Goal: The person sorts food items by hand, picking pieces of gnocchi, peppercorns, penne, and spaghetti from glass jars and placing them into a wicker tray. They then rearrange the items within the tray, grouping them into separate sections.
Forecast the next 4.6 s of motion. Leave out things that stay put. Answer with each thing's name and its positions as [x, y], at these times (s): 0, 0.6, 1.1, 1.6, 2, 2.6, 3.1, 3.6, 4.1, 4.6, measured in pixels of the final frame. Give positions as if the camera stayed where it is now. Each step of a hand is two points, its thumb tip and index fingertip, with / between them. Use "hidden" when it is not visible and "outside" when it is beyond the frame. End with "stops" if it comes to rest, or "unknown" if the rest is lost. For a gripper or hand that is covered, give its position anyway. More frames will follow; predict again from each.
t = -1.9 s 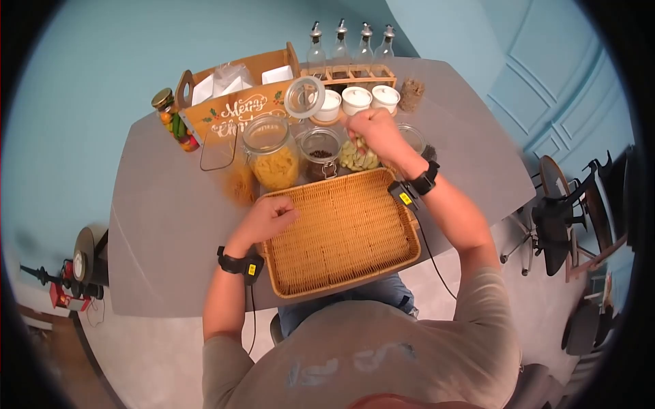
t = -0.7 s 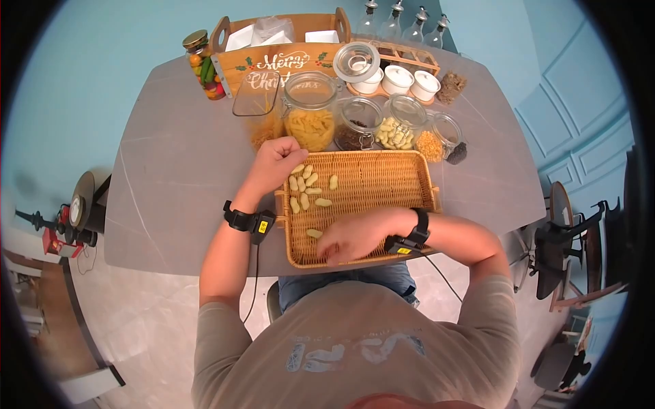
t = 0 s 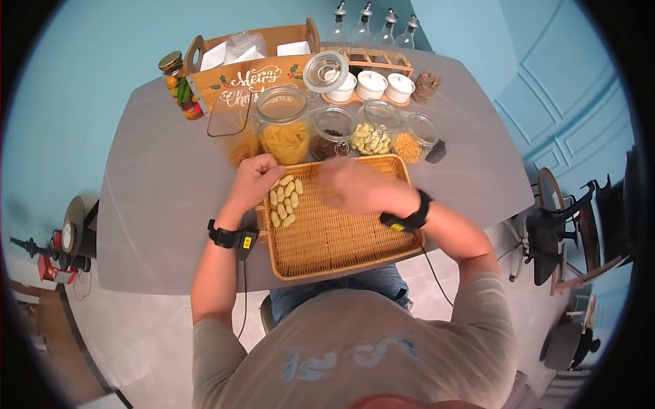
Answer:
second handful of pale gnocchi: hidden hidden hidden hidden hidden [310, 179] [296, 195] stops
left hand: [283, 168]/[273, 178] [286, 171]/[277, 181] [285, 171]/[276, 181] [285, 171]/[276, 180] [285, 170]/[275, 180] [279, 164]/[271, 175] [266, 151]/[262, 165] [277, 158]/[269, 171] stops
right hand: [324, 197]/[324, 186] [373, 148]/[372, 143] [361, 125]/[378, 128] [358, 114]/[376, 123] [358, 112]/[377, 121] [289, 185]/[312, 186] [278, 149]/[272, 169] [369, 104]/[382, 109] [367, 155]/[369, 149] [359, 133]/[378, 132]

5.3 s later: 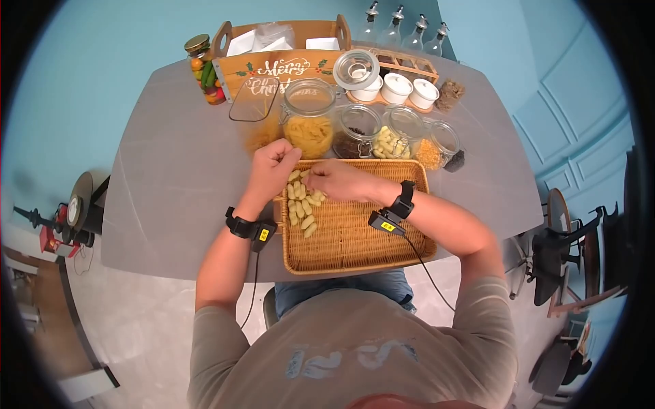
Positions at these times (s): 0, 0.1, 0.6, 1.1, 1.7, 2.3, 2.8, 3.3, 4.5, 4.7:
pinch of yellow corn kernels: hidden hidden hidden hidden hidden hidden hidden [447, 144] [413, 197] [415, 197]
right hand: [305, 181]/[314, 189] [303, 174]/[311, 177] [315, 164]/[313, 167] [399, 126]/[393, 118] [445, 109]/[446, 113] [425, 153]/[436, 158] [418, 151]/[426, 163] [432, 136]/[436, 145] [413, 193]/[417, 193] [426, 186]/[434, 187]

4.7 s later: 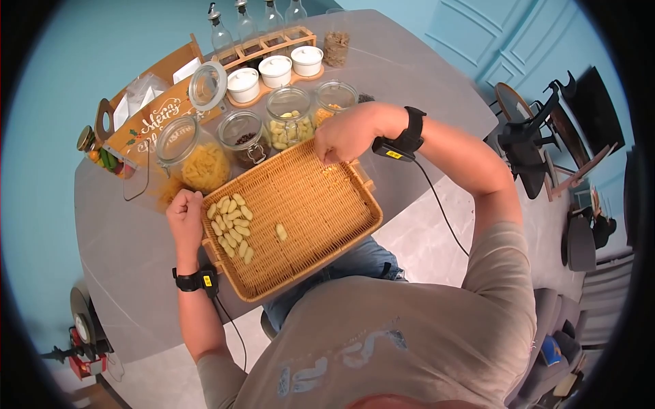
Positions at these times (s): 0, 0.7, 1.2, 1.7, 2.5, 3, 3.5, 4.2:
right hand: [330, 159]/[341, 154] [371, 75]/[373, 78] [343, 126]/[344, 120] [340, 126]/[348, 119] [335, 162]/[332, 166] [337, 171]/[340, 170] [337, 156]/[335, 159] [345, 142]/[345, 141]

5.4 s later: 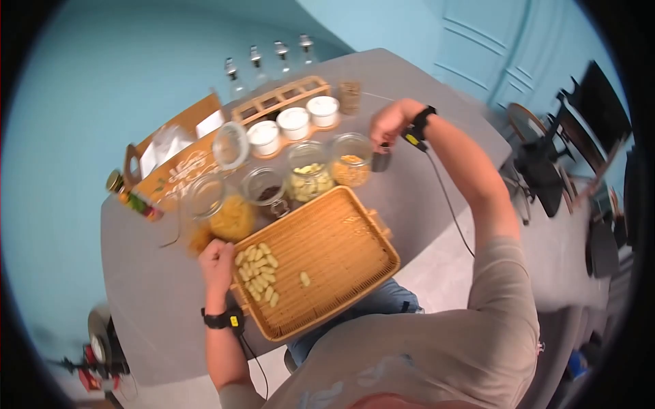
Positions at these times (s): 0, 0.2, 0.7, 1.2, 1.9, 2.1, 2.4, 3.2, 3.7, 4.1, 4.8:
handful of black peppercorns: hidden [385, 144] [383, 145] hidden hidden hidden [329, 242] [333, 252] stops
right hand: [376, 149]/[379, 154] [375, 146]/[375, 150] [370, 141]/[376, 149] [365, 128]/[381, 146] [312, 193]/[337, 209] [298, 226]/[322, 244] [300, 218]/[319, 250] [305, 191]/[338, 213] [263, 158]/[287, 177] [282, 217]/[268, 207] [262, 215]/[277, 207]

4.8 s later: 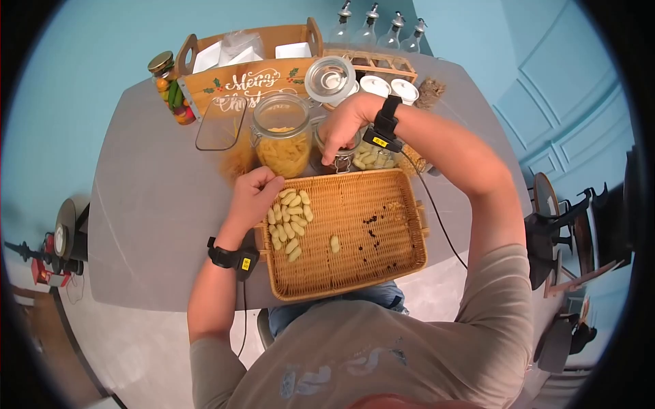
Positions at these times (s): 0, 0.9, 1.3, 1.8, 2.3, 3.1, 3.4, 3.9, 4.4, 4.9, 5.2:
pinch of dark brown beans: hidden [345, 137] [349, 197] [337, 210] stops
pinch of dark brown beans: hidden hidden hidden hidden hidden [340, 142] [339, 144] [339, 132] [342, 200] [340, 212] [340, 212]
right hand: [324, 164]/[337, 162] [331, 136]/[334, 144] [333, 193]/[338, 203] [338, 191]/[338, 196] [336, 164]/[339, 158] [326, 147]/[332, 152] [339, 141]/[332, 144] [348, 133]/[334, 134] [349, 203]/[339, 203] [349, 193]/[341, 197] [349, 165]/[348, 164]

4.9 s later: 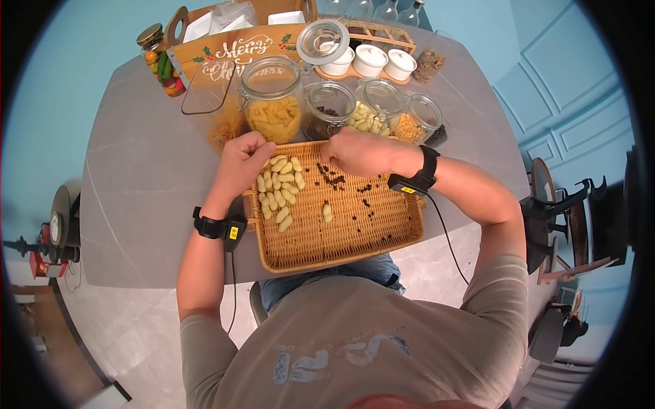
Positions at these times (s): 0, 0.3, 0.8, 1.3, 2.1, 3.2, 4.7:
right hand: [342, 160]/[334, 164] [342, 127]/[341, 127] [338, 89]/[340, 89] [337, 132]/[333, 128] [338, 99]/[334, 92] [253, 130]/[262, 132] [331, 213]/[348, 202]

